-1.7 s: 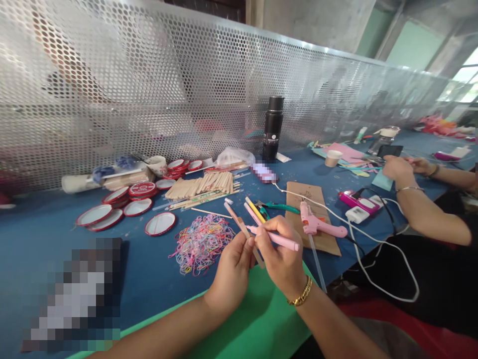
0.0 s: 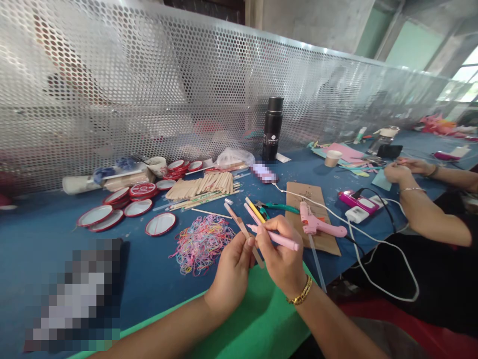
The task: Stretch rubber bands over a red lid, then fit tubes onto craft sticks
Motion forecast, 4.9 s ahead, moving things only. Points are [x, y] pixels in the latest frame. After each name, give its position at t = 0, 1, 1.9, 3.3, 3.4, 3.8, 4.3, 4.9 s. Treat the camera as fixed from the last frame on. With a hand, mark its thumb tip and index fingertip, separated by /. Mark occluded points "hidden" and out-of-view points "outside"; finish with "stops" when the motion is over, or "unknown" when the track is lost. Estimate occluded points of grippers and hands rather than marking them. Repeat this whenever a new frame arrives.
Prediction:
right hand: [261, 228]/[261, 238] [260, 228]/[259, 238] [258, 229]/[258, 239] [256, 231]/[256, 239] [259, 228]/[258, 238] [260, 228]/[259, 236] [259, 229]/[256, 228] [257, 230]/[258, 239]

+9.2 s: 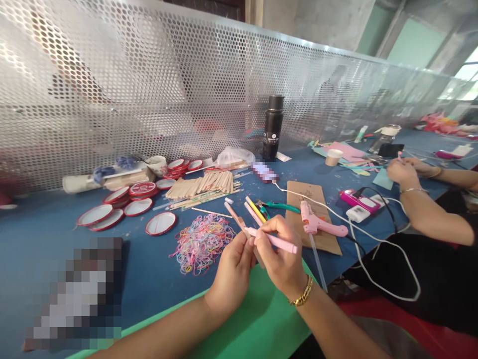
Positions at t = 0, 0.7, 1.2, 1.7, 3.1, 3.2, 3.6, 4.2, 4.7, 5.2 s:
pink marker pen: [271, 239] [271, 239] [273, 237] [271, 237] [269, 232] stops
left hand: [260, 236]/[258, 252] [260, 236]/[257, 252] [258, 235]/[257, 252] [258, 235]/[256, 253] [263, 238]/[267, 249] [263, 239]/[268, 250] [264, 243]/[270, 253] [262, 242]/[266, 259] [261, 241]/[267, 259] [261, 242]/[269, 253]
right hand: [259, 230]/[262, 239] [260, 230]/[261, 239] [261, 228]/[263, 238] [260, 229]/[263, 238] [253, 231]/[251, 221] stops

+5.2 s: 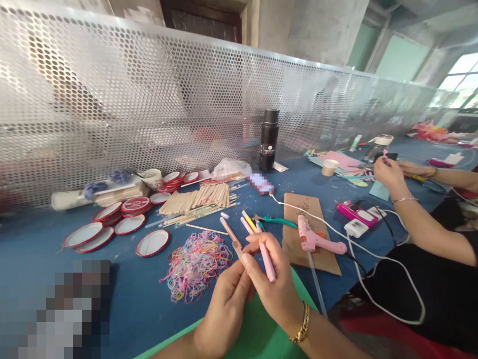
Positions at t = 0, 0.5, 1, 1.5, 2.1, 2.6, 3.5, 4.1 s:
pink marker pen: [265, 253] [264, 252] [272, 256] [271, 263] [271, 261] [268, 261] [270, 260] [271, 258]
left hand: [258, 267]/[267, 276] [256, 261]/[264, 260] [252, 259]/[256, 282] stops
right hand: [249, 254]/[248, 245] [248, 254]/[248, 243] [269, 246]/[251, 239] [261, 253]/[258, 267] [261, 250]/[259, 266] [259, 251]/[258, 267] [260, 250]/[257, 266] [260, 249]/[258, 263]

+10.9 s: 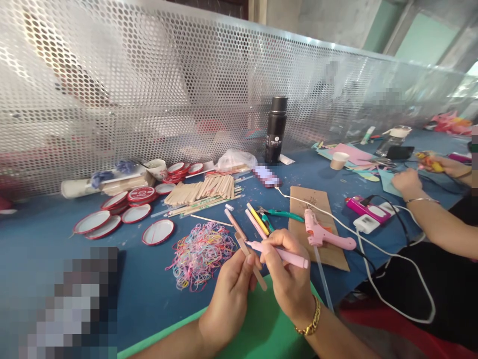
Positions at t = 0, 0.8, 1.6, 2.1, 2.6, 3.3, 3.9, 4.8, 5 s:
pink marker pen: [278, 253] [278, 249] [275, 246] [279, 249] [278, 247] [277, 247] [278, 246] [276, 248] [281, 244]
right hand: [268, 243]/[265, 258] [265, 243]/[260, 249] [263, 240]/[259, 244] [271, 239]/[272, 253] [269, 239]/[272, 252] stops

